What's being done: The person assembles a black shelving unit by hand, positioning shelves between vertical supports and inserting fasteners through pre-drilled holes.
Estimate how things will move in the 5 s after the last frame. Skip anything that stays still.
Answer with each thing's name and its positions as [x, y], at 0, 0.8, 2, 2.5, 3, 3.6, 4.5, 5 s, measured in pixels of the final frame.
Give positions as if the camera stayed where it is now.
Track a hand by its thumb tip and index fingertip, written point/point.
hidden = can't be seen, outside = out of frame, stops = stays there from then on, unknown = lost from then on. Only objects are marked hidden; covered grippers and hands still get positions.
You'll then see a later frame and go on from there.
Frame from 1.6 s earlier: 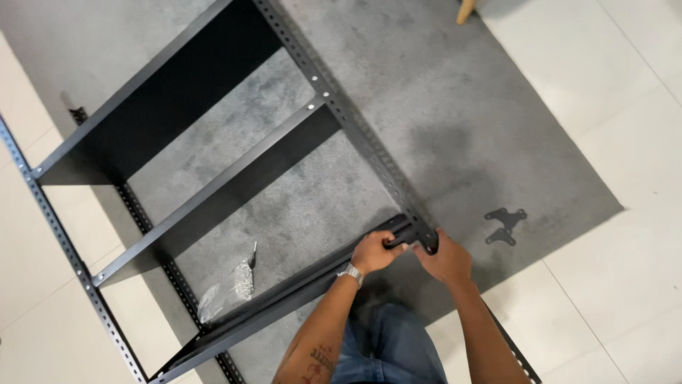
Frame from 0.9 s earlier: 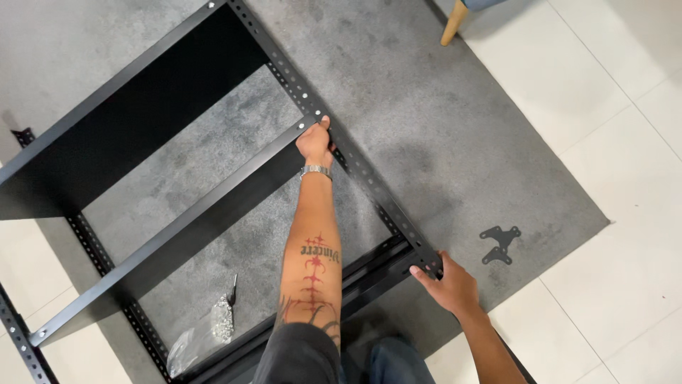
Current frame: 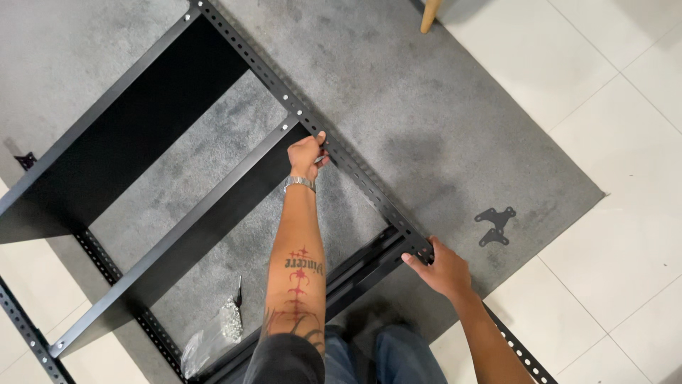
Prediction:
black metal shelf panel: [330, 295] [331, 299] [327, 305] [331, 298] [333, 301] [339, 293] [289, 333] [294, 327]
left hand: [325, 135]/[323, 141] [337, 152]/[335, 157] [359, 180]/[352, 183] [361, 182]/[356, 187] [372, 192]/[369, 201] [380, 200]/[374, 205] [396, 216]/[389, 222] [403, 228]/[397, 233]

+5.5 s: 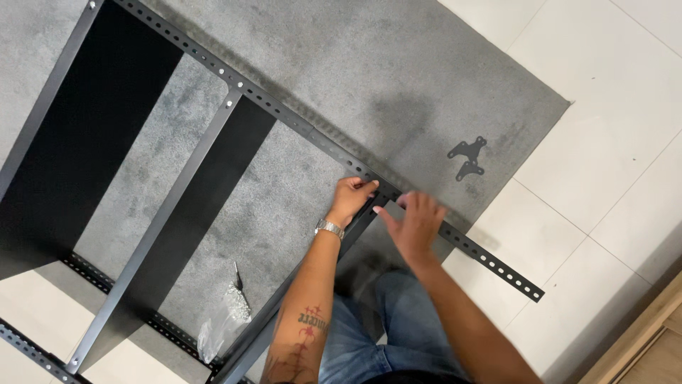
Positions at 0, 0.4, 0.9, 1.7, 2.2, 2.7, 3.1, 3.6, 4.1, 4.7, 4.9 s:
black metal shelf panel: [285, 299] [283, 303] [280, 303] [281, 302] [280, 301] [279, 300] [281, 302] [334, 263] [338, 260] [289, 284] [289, 276]
right hand: [374, 208]/[400, 201] [363, 207]/[378, 204] [356, 205]/[374, 197] [357, 205]/[376, 196] [357, 206]/[375, 197] [358, 202]/[377, 194] [347, 207]/[372, 197] [344, 222]/[374, 209] [337, 233]/[371, 217] [311, 246]/[317, 251] [323, 232]/[332, 234]

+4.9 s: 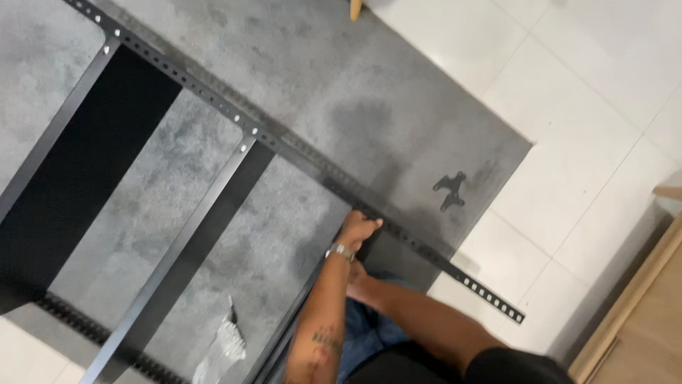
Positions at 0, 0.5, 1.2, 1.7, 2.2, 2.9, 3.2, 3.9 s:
black metal shelf panel: [300, 315] [301, 328] [306, 317] [314, 304] [308, 308] [312, 304] [310, 304] [306, 310]
black T-shaped corner bracket: [452, 199] [452, 199] [452, 199] [452, 199] [448, 201] [445, 196] [420, 180] [372, 199]
left hand: [387, 225]/[372, 227] [374, 227]/[365, 227] [386, 223]/[374, 223] [383, 224]/[378, 228] [385, 222]/[380, 224] stops
right hand: [334, 270]/[342, 271] [325, 282]/[321, 268] [358, 297]/[359, 289] [452, 209]/[450, 203] [451, 206]/[446, 199] [447, 205]/[442, 196] [421, 178]/[425, 176] [375, 191]/[372, 184]

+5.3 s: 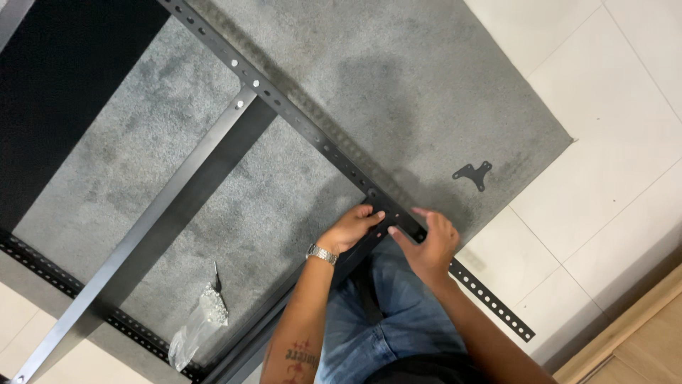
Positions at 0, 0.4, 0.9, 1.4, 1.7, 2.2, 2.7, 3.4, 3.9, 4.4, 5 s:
black metal shelf panel: [286, 309] [288, 312] [287, 313] [280, 317] [280, 320] [285, 322] [273, 344] [272, 342] [271, 336] [276, 328] [273, 329]
black T-shaped corner bracket: [382, 210] [371, 209] [374, 209] hidden hidden hidden hidden hidden hidden hidden [409, 220]
left hand: [388, 214]/[385, 223] [381, 220]/[379, 216] [386, 217]/[384, 217] [393, 223]/[383, 224] [394, 222]/[387, 223] [394, 215]/[389, 216] [396, 210]/[392, 209] [397, 207]/[387, 194] [395, 207]/[388, 202] [393, 209]/[387, 208] [399, 211]/[384, 214]

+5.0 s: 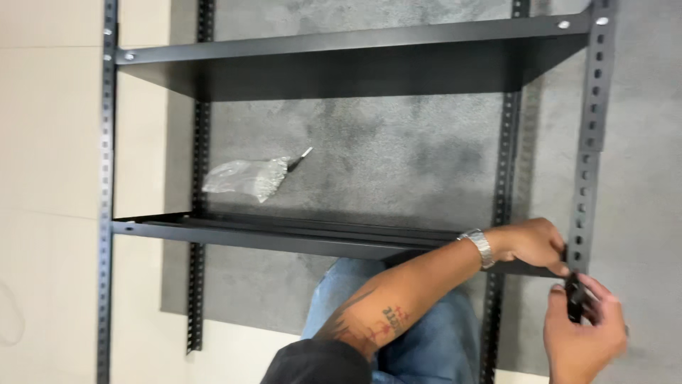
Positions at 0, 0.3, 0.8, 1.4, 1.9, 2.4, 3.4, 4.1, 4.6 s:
black metal shelf panel: [336, 241] [318, 240] [319, 238] [323, 241] [325, 238] [333, 241] [341, 239] stops
black T-shaped corner bracket: [573, 291] [560, 253] [561, 243] [562, 230] hidden hidden [410, 174] stops
left hand: [565, 273]/[545, 261] [552, 270]/[536, 259] [548, 264]/[540, 253] [542, 264]/[544, 233] [539, 265]/[545, 241] [542, 253]/[544, 249] [398, 179]/[404, 179] [347, 141]/[347, 134] [235, 168]/[234, 167]
right hand: [564, 284]/[586, 275] [587, 271]/[587, 255] [561, 269]/[579, 254] [570, 261]/[558, 238] [577, 272]/[587, 235] [517, 298]/[537, 274] [492, 306]/[526, 275] [494, 287]/[513, 280] [408, 319]/[412, 307]

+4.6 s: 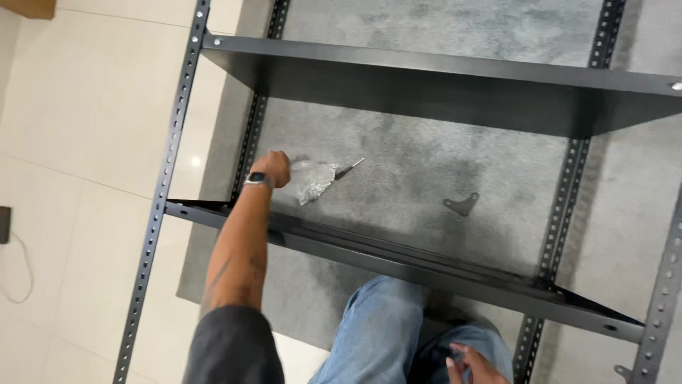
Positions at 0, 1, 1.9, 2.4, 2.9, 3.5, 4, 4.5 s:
black T-shaped corner bracket: [461, 205] hidden [460, 193] [463, 193] [489, 210] hidden hidden hidden
clear plastic bag of screws: [310, 179] outside outside outside outside outside outside outside
left hand: [287, 170]/[285, 169] outside [456, 207]/[453, 187] [464, 205]/[459, 184] [493, 221]/[485, 208] [612, 299]/[606, 300] [594, 304]/[588, 297] [600, 301]/[593, 296]
right hand: [447, 355]/[450, 343] outside outside outside outside outside outside outside

